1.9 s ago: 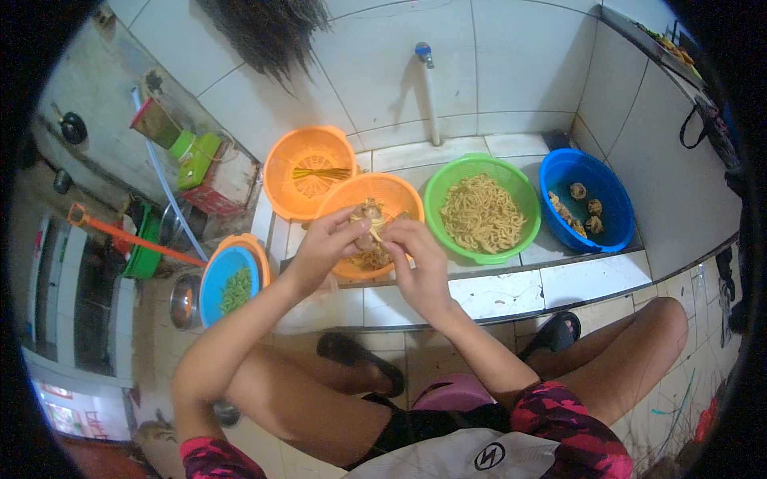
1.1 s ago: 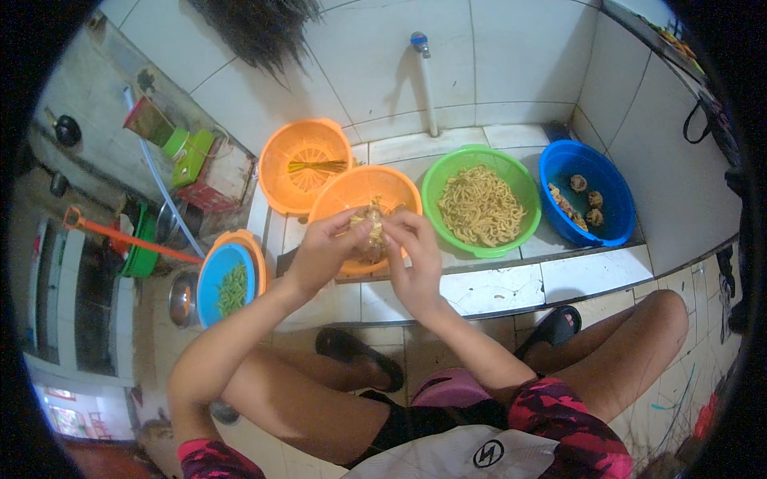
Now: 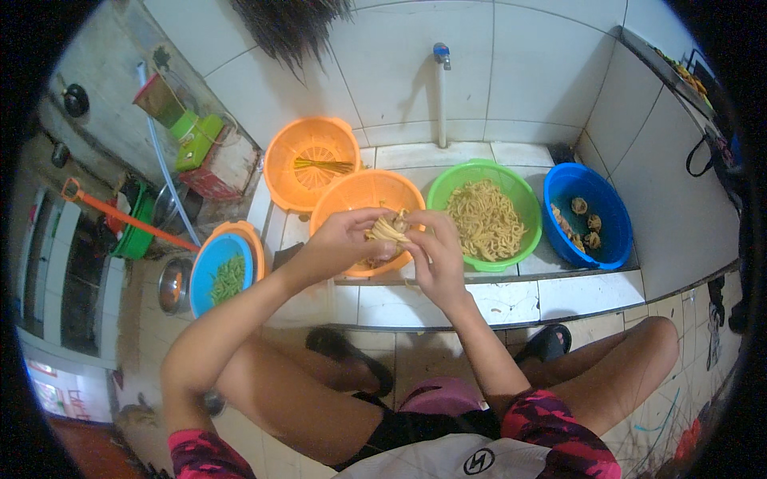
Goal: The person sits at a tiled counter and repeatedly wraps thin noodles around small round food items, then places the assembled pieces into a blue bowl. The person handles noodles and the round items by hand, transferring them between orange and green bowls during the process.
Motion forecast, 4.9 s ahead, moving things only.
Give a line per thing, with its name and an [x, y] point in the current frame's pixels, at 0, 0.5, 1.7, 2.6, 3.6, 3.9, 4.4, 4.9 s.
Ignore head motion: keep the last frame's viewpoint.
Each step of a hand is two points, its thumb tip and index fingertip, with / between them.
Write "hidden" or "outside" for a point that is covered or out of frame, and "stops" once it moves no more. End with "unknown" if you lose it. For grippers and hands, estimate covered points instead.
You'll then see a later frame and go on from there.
noodle-wrapped round food piece: [388, 230] [389, 227] [384, 237] [401, 232] [395, 201] [403, 194] [401, 192] [388, 204]
long pale noodle strand: hidden hidden hidden hidden hidden [509, 170] [513, 75] [507, 102]
left hand: [390, 240]/[395, 216] [392, 239]/[390, 212] [385, 231]/[393, 234] [398, 243]/[403, 230] [401, 197]/[403, 199] [409, 196]/[409, 190] [407, 197]/[404, 187] [424, 194]/[419, 188]
right hand: [406, 245]/[410, 236] [403, 249]/[408, 245] [391, 254]/[392, 242] [398, 257]/[408, 241] [495, 242]/[504, 238] [510, 143]/[518, 151] [526, 26]/[537, 26] [556, 52]/[553, 55]

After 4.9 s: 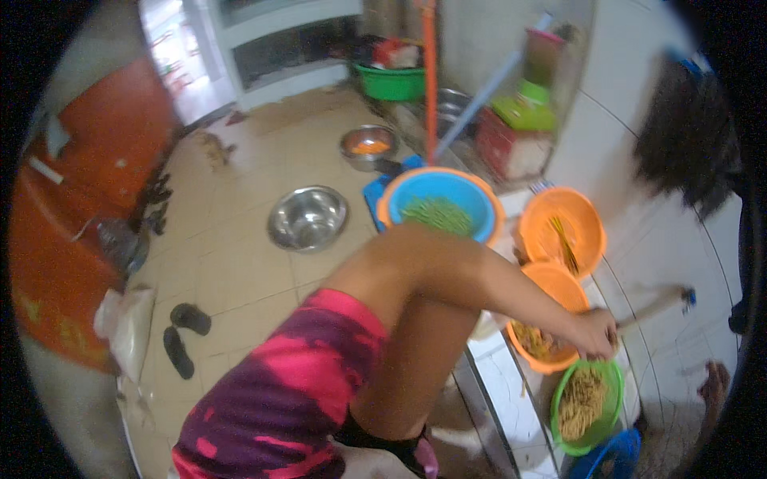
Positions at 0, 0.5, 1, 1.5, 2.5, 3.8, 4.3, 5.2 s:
noodle-wrapped round food piece: [587, 329] [576, 326] [568, 324] [575, 332] [580, 334] [563, 320] [572, 323] [597, 343]
long pale noodle strand: [675, 359] [657, 366] hidden hidden hidden hidden hidden hidden
left hand: [603, 351]/[602, 341] [577, 332]/[578, 319] [568, 331]/[572, 324] [576, 342]/[581, 331] [581, 351]/[585, 347] [563, 331]/[563, 319] [575, 331]/[572, 319] [600, 338]/[598, 338]
right hand: [713, 360]/[709, 358] [675, 372]/[677, 357] [551, 382]/[559, 380] [608, 367]/[610, 365] unknown

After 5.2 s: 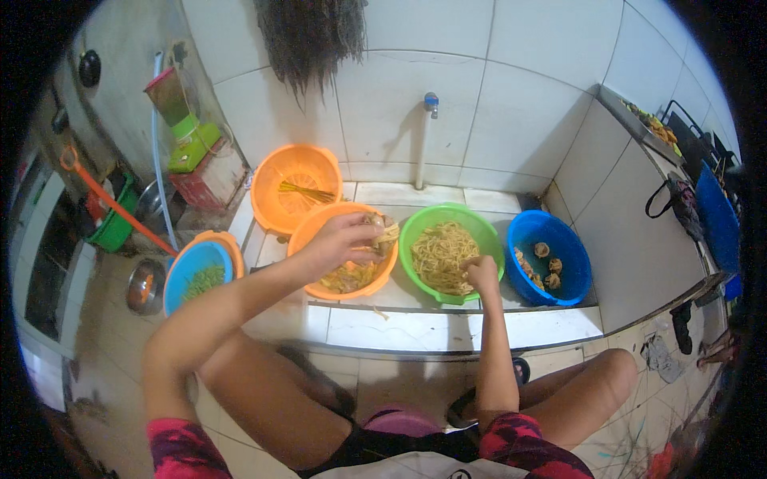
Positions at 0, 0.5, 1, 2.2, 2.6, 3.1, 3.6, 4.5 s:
noodle-wrapped round food piece: [383, 231] [393, 235] [380, 240] [398, 238] [398, 248] [399, 266] [407, 292] [378, 236]
long pale noodle strand: hidden hidden hidden [403, 262] [406, 260] [417, 263] [415, 269] [386, 264]
left hand: [378, 227]/[385, 225] [390, 254]/[399, 219] [380, 230]/[386, 234] [396, 255]/[398, 233] [397, 268]/[401, 238] [397, 284]/[401, 257] [401, 305]/[411, 289] [377, 249]/[374, 223]
right hand: [473, 269]/[466, 266] [472, 273]/[466, 272] [464, 269]/[462, 263] [413, 261]/[414, 257] [411, 269]/[422, 255] [449, 251]/[446, 245] [421, 242]/[423, 237] [402, 280]/[401, 270]

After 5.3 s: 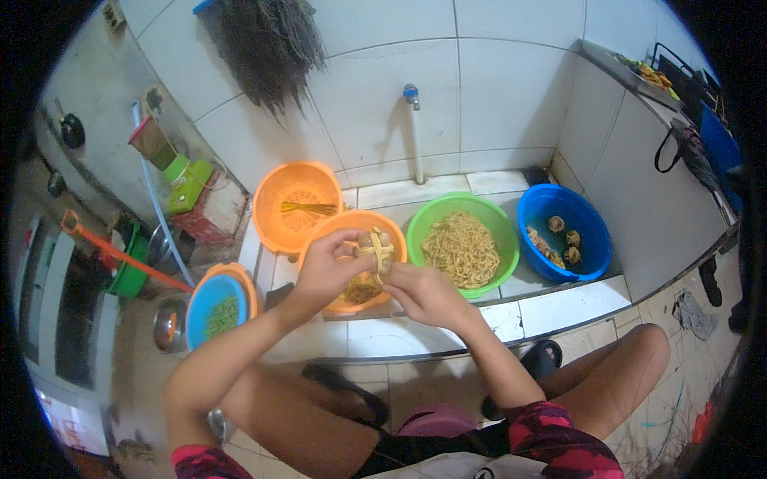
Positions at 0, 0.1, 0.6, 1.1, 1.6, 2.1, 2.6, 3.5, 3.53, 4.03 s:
noodle-wrapped round food piece: [376, 247] [371, 252] [364, 250] [371, 261] [391, 298] [372, 266] [388, 279] [371, 266] [369, 266] [386, 297]
long pale noodle strand: [380, 261] [378, 260] [380, 274] [377, 274] [400, 291] [381, 275] [389, 283] [373, 277] [373, 278] [387, 297]
left hand: [374, 259]/[369, 237] [367, 264]/[363, 239] [362, 251]/[360, 245] [368, 264]/[366, 259] [383, 313]/[394, 284] [371, 280]/[367, 253] [382, 294]/[387, 262] [369, 278]/[364, 255] [369, 281]/[364, 258] [374, 314]/[388, 282]
right hand: [391, 290]/[388, 284] [395, 290]/[392, 282] [403, 299]/[397, 291] [393, 312]/[388, 305] [422, 276]/[412, 265] [398, 296]/[391, 288] [397, 286]/[388, 276] [385, 305]/[383, 299] [387, 305]/[385, 300] [398, 278]/[392, 277]

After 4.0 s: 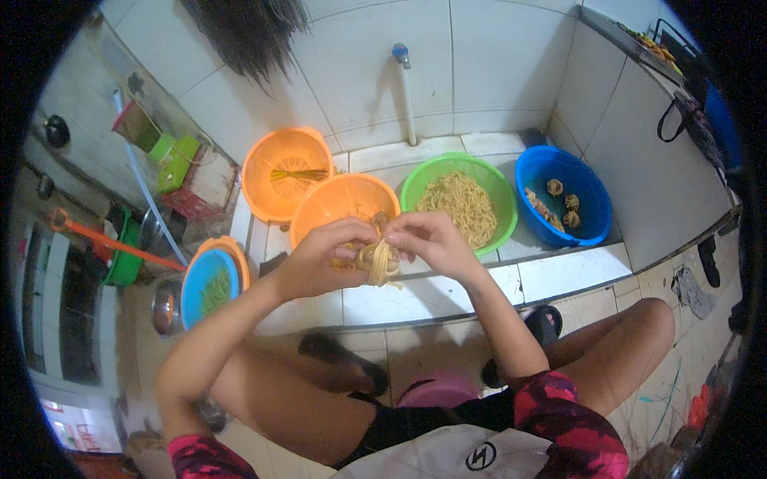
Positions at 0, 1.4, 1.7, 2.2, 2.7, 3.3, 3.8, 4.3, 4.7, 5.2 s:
noodle-wrapped round food piece: [379, 260] [366, 210] [367, 199] [373, 206] [372, 210] [367, 221] [369, 220] [367, 217] [366, 212] [366, 207]
left hand: [367, 278]/[380, 244] [350, 204]/[369, 199] [345, 194]/[369, 188] [361, 203]/[377, 202] [363, 205]/[374, 204] [368, 215]/[372, 217] [368, 213]/[373, 218] [368, 209]/[374, 213] [370, 209]/[366, 204] [365, 202]/[361, 199]
right hand: [390, 239]/[385, 239] [392, 221]/[389, 222] [395, 214]/[389, 214] [398, 220]/[395, 210] [393, 219]/[393, 211] [380, 241]/[384, 232] [379, 244]/[380, 231] [378, 236]/[388, 230] [389, 232]/[392, 225] [400, 219]/[405, 221]

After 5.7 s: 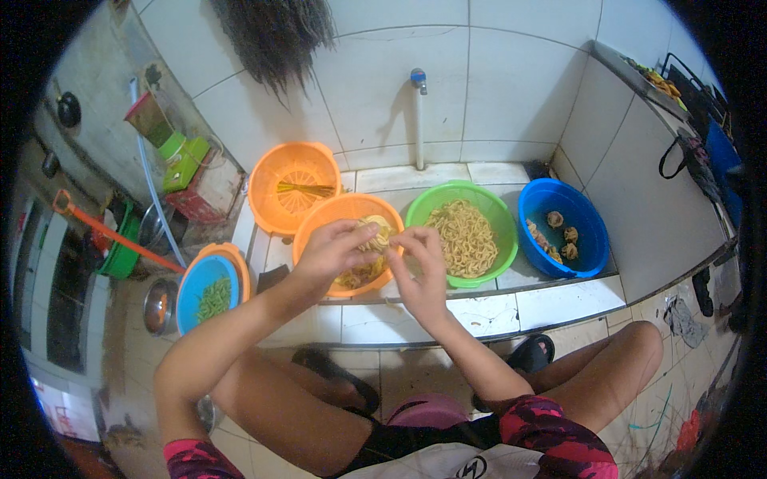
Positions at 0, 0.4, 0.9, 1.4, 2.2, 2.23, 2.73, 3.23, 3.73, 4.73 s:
noodle-wrapped round food piece: [375, 234] [368, 242] [369, 244] [384, 250] [390, 235] [393, 233] [382, 226] [483, 226] [555, 250] hidden
left hand: [369, 226]/[376, 228] [369, 232]/[373, 238] [371, 233]/[375, 238] [376, 241]/[376, 242] [361, 225]/[369, 223] [361, 223]/[368, 220] [355, 221]/[351, 208] [378, 244]/[373, 220] [354, 260]/[347, 246] [337, 272]/[337, 264]
right hand: [388, 256]/[394, 244] [385, 261]/[385, 252] [381, 266]/[383, 257] [377, 267]/[390, 253] [382, 254]/[391, 243] [384, 252]/[392, 241] [399, 240]/[404, 231] [495, 218]/[487, 218] [455, 223]/[450, 222] [376, 250]/[377, 243]

